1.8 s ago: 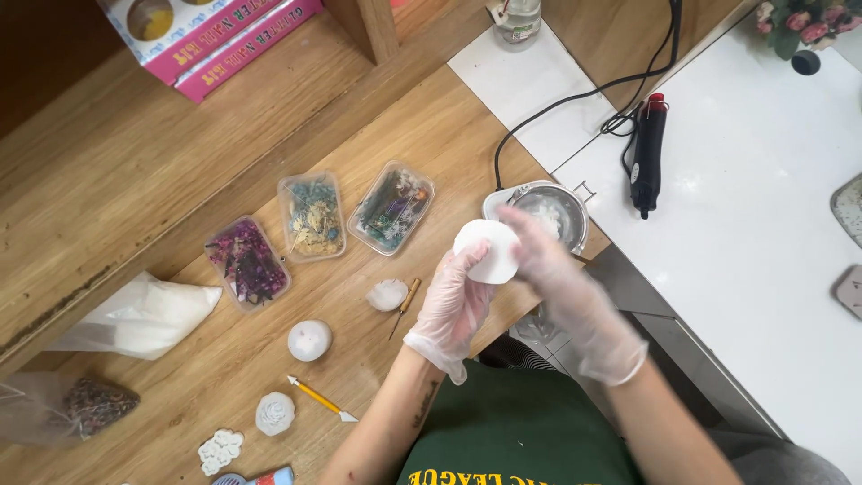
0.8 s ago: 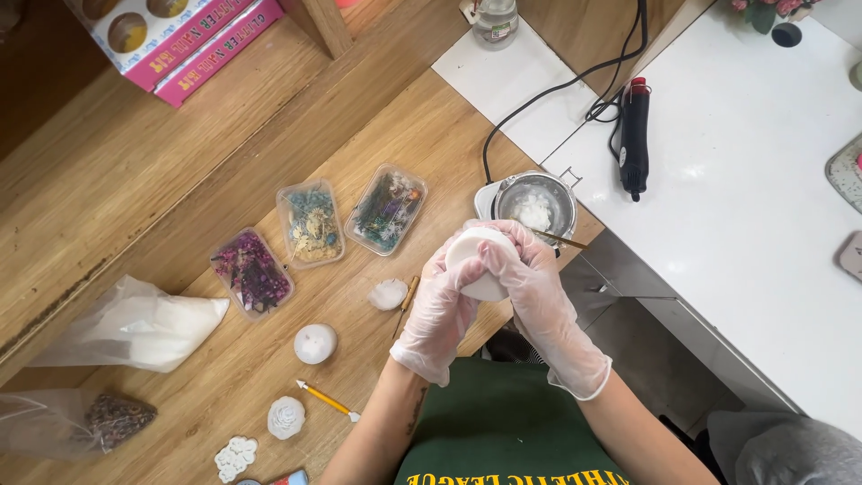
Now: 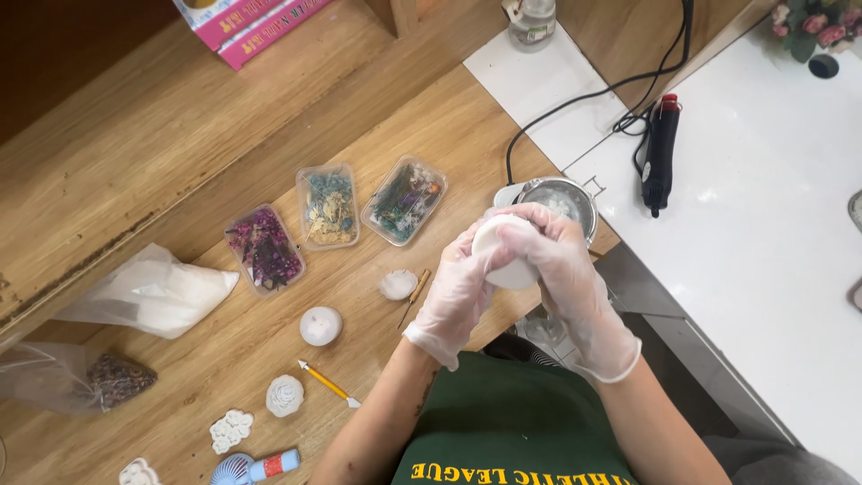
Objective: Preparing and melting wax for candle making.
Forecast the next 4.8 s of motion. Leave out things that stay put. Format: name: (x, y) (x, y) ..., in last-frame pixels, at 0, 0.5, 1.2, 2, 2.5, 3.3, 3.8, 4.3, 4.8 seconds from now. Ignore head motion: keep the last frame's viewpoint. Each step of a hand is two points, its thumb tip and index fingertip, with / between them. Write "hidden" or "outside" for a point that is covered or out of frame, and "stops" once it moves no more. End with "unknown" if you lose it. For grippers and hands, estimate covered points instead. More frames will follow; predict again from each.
white round press with domed underside: (508, 252) (502, 266) (496, 261) (491, 229) (494, 220) (486, 220) (504, 234) (499, 233) (488, 243)
white cup-shaped silicone mold: (499, 237) (499, 240) (493, 232) hidden hidden hidden (487, 215) (481, 215) hidden
left hand: (507, 244)/(513, 219) (505, 275)/(516, 222) (491, 264)/(503, 226) (484, 218)/(497, 202) (484, 212)/(493, 199) (475, 210)/(483, 199) (513, 227)/(502, 203) (498, 228)/(491, 208) (470, 224)/(477, 212)
right hand: (505, 232)/(492, 220) (490, 252)/(487, 226) (504, 246)/(489, 219) (510, 229)/(498, 194) (499, 232)/(485, 208) (506, 211)/(487, 204) (526, 225)/(475, 208) (519, 222)/(489, 205) (498, 233)/(470, 222)

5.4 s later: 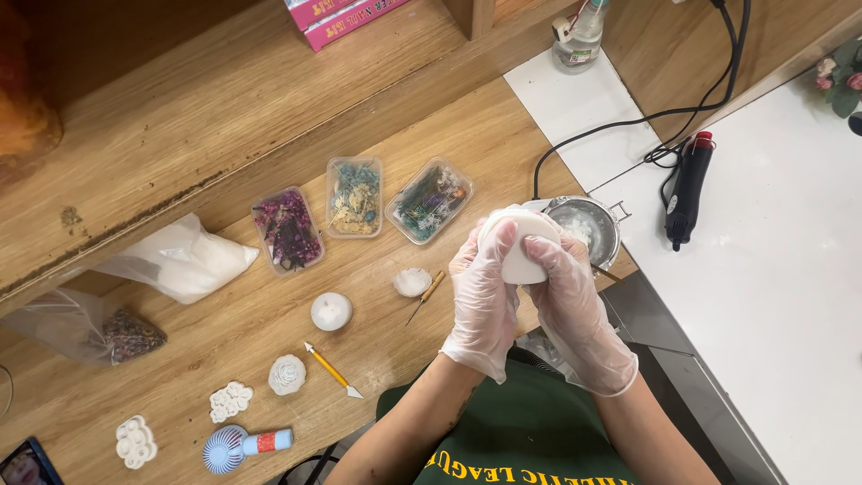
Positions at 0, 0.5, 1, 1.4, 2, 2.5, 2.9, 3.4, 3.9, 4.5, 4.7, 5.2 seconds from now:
white round press with domed underside: (520, 247) (522, 246) (523, 221) (516, 201) (525, 217) (536, 209) (598, 178) (517, 213) (440, 252) (433, 231) (431, 243) (420, 305)
white cup-shaped silicone mold: hidden hidden hidden hidden (502, 228) (512, 228) (503, 233) (458, 267) (445, 327) (416, 343) (379, 337) (409, 316)
thin white wax petal: hidden hidden hidden hidden hidden (513, 222) (503, 228) (458, 263) (444, 323) (416, 340) (382, 332) hidden
left hand: (504, 225)/(515, 217) (505, 224)/(516, 217) (502, 197)/(522, 192) (493, 176)/(516, 174) (464, 201)/(516, 187) (467, 201)/(522, 188) (450, 217)/(496, 199) (406, 268)/(439, 240) (385, 337)/(426, 296) (358, 364)/(393, 324) (314, 365)/(360, 312) (433, 324)/(428, 281)
right hand: (534, 238)/(510, 225) (536, 238)/(509, 225) (536, 212)/(511, 208) (528, 192)/(503, 187) (511, 261)/(527, 186) (542, 228)/(541, 174) (654, 169)/(597, 156) (554, 200)/(512, 194) (455, 236)/(448, 260) (444, 218)/(426, 225) (453, 261)/(440, 234) (441, 346)/(423, 299)

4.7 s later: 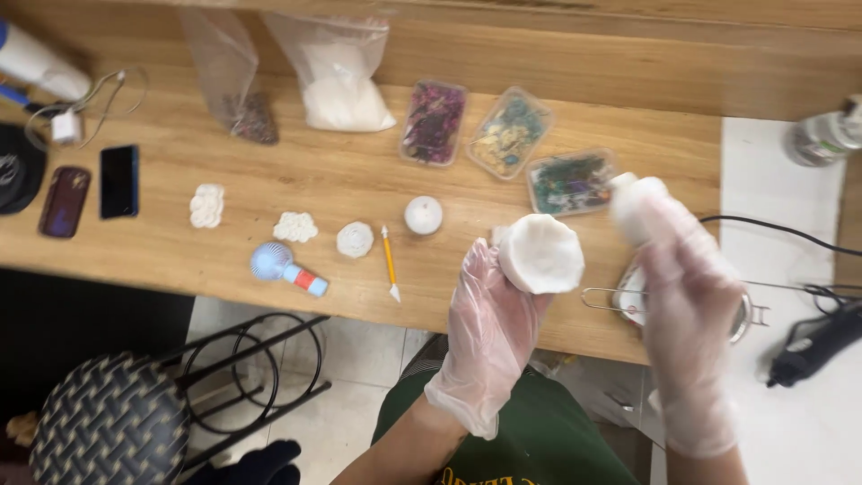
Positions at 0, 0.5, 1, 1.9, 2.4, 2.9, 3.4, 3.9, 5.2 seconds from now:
white round press with domed underside: (638, 207) (608, 249) (626, 262) (661, 251) (657, 247) (653, 241) (631, 235) (580, 234) (662, 233)
white cup-shaped silicone mold: (537, 256) (589, 253) hidden hidden hidden (617, 236) (587, 240) (555, 255) (769, 337)
thin white wax petal: (543, 253) hidden hidden hidden hidden hidden (590, 237) (560, 253) (777, 340)
clear tub of green and mixed dried flowers: (572, 183) (572, 183) (572, 183) (572, 183) (572, 183) (572, 183) (572, 183) (581, 180) (667, 174)
left hand: (470, 241)/(530, 226) (625, 270)/(617, 237) (649, 271)/(632, 234) (680, 253)/(676, 227) (677, 248)/(669, 223) (587, 204)/(619, 211) (532, 208)/(588, 212) (505, 232)/(548, 232) (783, 283)/(780, 323)
right hand: (656, 234)/(647, 205) (607, 295)/(635, 243) (698, 263)/(666, 221) (707, 254)/(696, 213) (706, 247)/(689, 209) (619, 266)/(677, 200) (677, 232)/(640, 214) (568, 212)/(575, 214) (818, 335)/(804, 325)

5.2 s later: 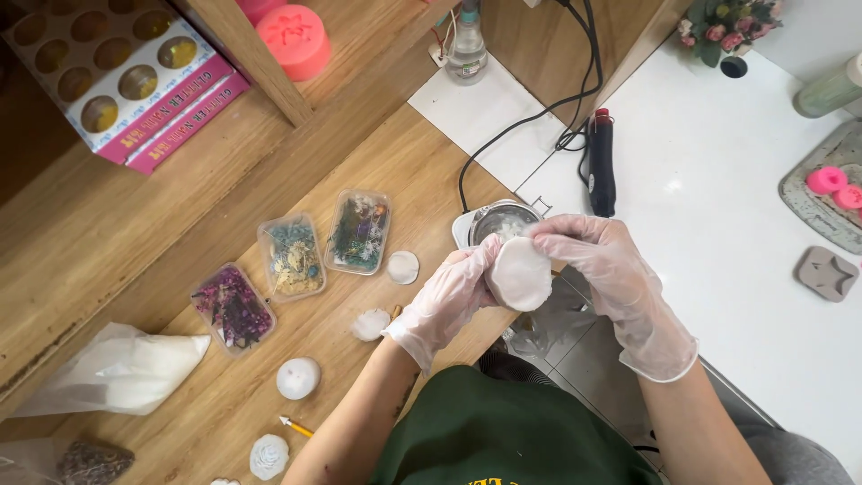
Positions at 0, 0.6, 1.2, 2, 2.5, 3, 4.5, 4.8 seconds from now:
white cup-shaped silicone mold: (516, 276) (504, 292) (501, 289) (509, 273) (508, 263) (503, 251) stops
thin white wax petal: (521, 273) (508, 290) (505, 286) (513, 271) (512, 260) (506, 248) stops
left hand: (482, 240)/(517, 255) (497, 231)/(502, 283) (498, 225)/(503, 281) (496, 209)/(514, 252) (491, 206)/(518, 225) (481, 200)/(511, 224) (492, 209)/(493, 245) (488, 206)/(503, 237)
right hand: (541, 240)/(533, 236) (519, 251)/(514, 256) (513, 240)/(503, 247) (540, 222)/(523, 233) (532, 227)/(525, 229) (534, 224)/(524, 221) (520, 233)/(519, 231) (523, 228)/(518, 230)

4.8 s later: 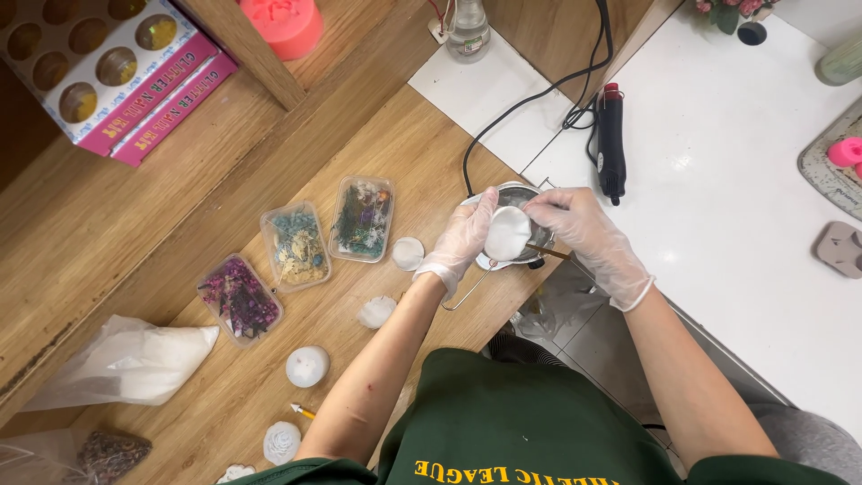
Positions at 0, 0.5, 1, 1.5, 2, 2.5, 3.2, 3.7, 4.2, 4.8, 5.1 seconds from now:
white cup-shaped silicone mold: (504, 236) (501, 232) (501, 227) (503, 225) (501, 224) (479, 225) (492, 230) (496, 227) (496, 225) (498, 221) (500, 219)
thin white wax petal: (506, 233) (504, 229) (503, 224) (505, 222) (504, 222) (480, 223) (496, 228) (501, 225) (501, 224) stops
left hand: (493, 190)/(509, 222) (486, 188)/(505, 212) (479, 186)/(497, 215) (479, 184)/(504, 207) (480, 182)/(503, 207) (448, 193)/(483, 198) (469, 202)/(502, 196) (470, 198)/(506, 194) (471, 196)/(509, 190) (473, 194)/(511, 189) (479, 189)/(514, 188)
right hand: (530, 212)/(525, 214) (531, 211)/(524, 212) (532, 218)/(526, 222) (529, 219)/(526, 221) (532, 220)/(525, 219) (530, 222)/(525, 218) (517, 227)/(515, 213) (513, 226)/(521, 213) (516, 223)/(523, 218) (511, 228)/(523, 215) (517, 221)/(520, 215)

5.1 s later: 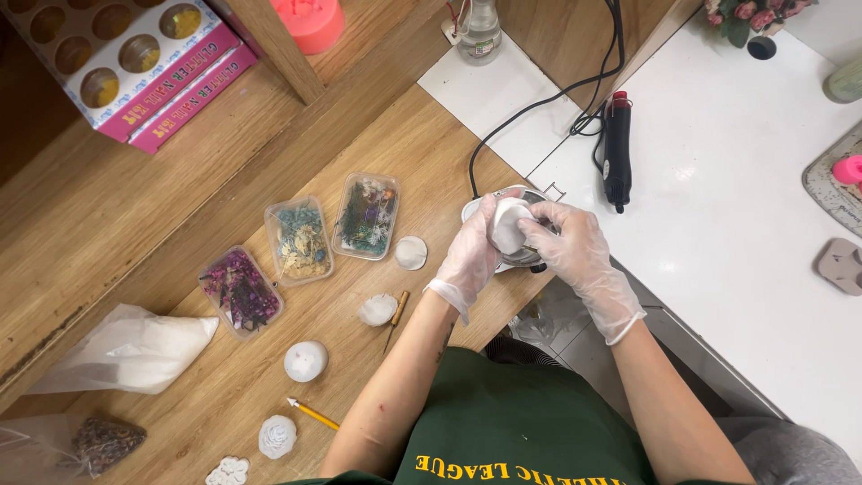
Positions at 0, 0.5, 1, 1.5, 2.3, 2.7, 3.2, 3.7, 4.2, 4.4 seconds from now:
white cup-shaped silicone mold: (506, 224) (508, 222) (505, 220) (389, 269) (353, 301) (353, 317) stops
thin white wax petal: (512, 226) (516, 223) (520, 224) (537, 206) (555, 203) (530, 203) (542, 204) (500, 194) (519, 203) (530, 210)
left hand: (486, 193)/(520, 193) (490, 190)/(525, 192) (485, 190)/(522, 191) (358, 253)/(390, 240) (363, 281)/(329, 281) (536, 221)/(530, 187) (531, 207)/(532, 196) (496, 200)/(499, 190) (516, 204)/(516, 198) (528, 206)/(531, 208)
right hand: (522, 226)/(525, 221) (524, 232)/(522, 218) (532, 222)/(525, 207) (550, 203)/(541, 189) (557, 216)/(559, 186) (548, 215)/(538, 186) (540, 218)/(545, 183) (544, 228)/(538, 223) (539, 204)/(539, 201) (541, 198)/(534, 192)

